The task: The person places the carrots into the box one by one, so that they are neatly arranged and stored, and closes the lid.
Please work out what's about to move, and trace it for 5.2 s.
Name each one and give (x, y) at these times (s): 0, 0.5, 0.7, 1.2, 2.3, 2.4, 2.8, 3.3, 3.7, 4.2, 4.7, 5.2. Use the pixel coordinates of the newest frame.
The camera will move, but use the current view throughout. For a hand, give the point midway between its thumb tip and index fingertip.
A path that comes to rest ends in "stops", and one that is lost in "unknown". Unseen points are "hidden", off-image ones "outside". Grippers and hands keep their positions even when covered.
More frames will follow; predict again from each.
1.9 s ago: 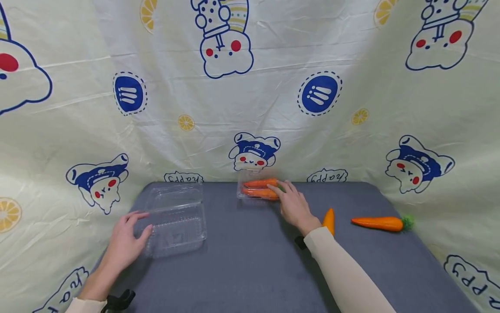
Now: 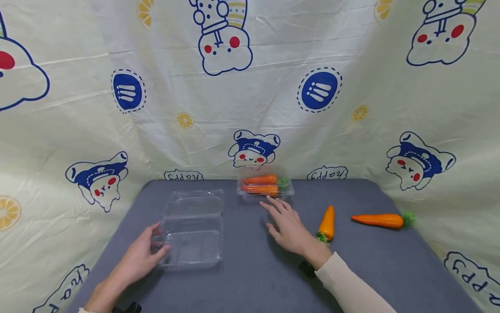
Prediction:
clear plastic clamshell box: (193, 231) (202, 236) (203, 236) (205, 238) (215, 232) (218, 232) (227, 230) (239, 227) (253, 222) (262, 221) stops
left hand: (176, 232) (186, 241) (187, 237) (187, 226) (196, 225) (198, 224) (207, 222) (222, 218) (233, 219) (244, 233) stops
right hand: (271, 213) (258, 225) (253, 230) (250, 238) (260, 240) (263, 241) (271, 241) (283, 242) (293, 240) (302, 239) (304, 237) (308, 228)

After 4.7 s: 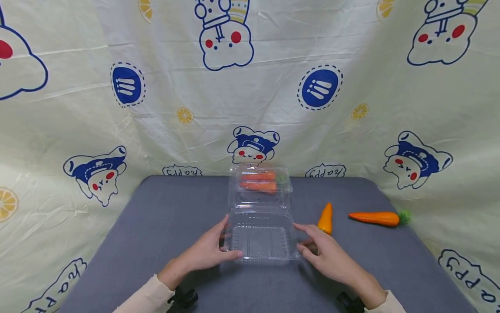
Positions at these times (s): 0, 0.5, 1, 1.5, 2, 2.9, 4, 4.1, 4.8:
light orange toy carrot: (326, 221) (326, 221) (326, 221) (326, 221) (324, 221) (311, 209) (267, 215) (266, 216) (262, 222)
right hand: (302, 233) (306, 225) (316, 216) (323, 213) (323, 217) (319, 201) (273, 215) (273, 217) (272, 224)

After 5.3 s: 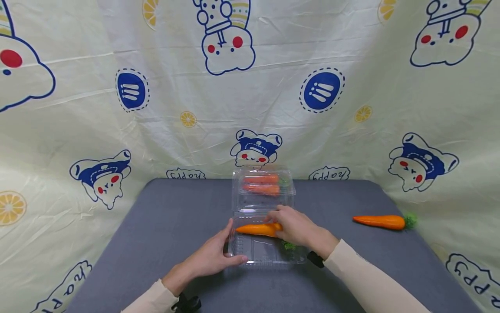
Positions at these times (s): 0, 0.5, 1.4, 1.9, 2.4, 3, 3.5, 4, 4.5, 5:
dark orange toy carrot: (384, 222) (384, 222) (384, 222) (384, 222) (383, 219) (370, 218) (352, 213) (330, 210) (305, 207) (281, 206)
right hand: (278, 229) (287, 222) (328, 206) (353, 206) (370, 213) (370, 215) (352, 209) (331, 208) (307, 206) (287, 207)

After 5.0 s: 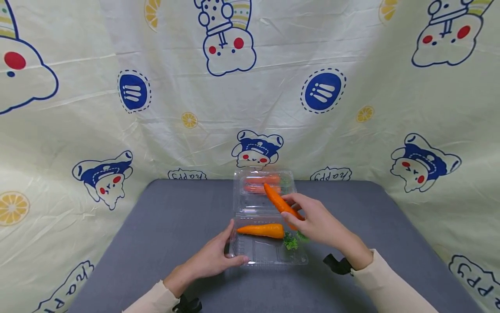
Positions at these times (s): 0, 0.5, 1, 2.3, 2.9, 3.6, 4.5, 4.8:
clear plastic clamshell box: (266, 221) (266, 221) (266, 221) (266, 222) (266, 221) (266, 222) (266, 235) (266, 238)
dark orange toy carrot: (283, 206) (270, 222) (264, 236) (262, 250) stops
left hand: (250, 235) (250, 235) (250, 235) (249, 234) (248, 226) (245, 213) (243, 216) (239, 218)
right hand: (288, 207) (275, 224) (270, 237) (283, 228) (296, 214) (300, 211) (303, 215) (304, 215)

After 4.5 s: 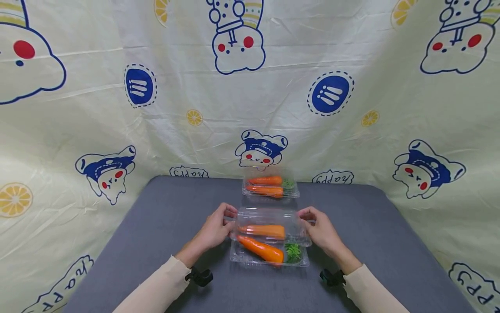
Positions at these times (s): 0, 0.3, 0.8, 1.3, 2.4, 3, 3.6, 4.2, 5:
left hand: (246, 216) (242, 218) (243, 233) (245, 244) (245, 252) stops
right hand: (305, 217) (307, 217) (308, 227) (311, 239) (310, 244) (310, 261) stops

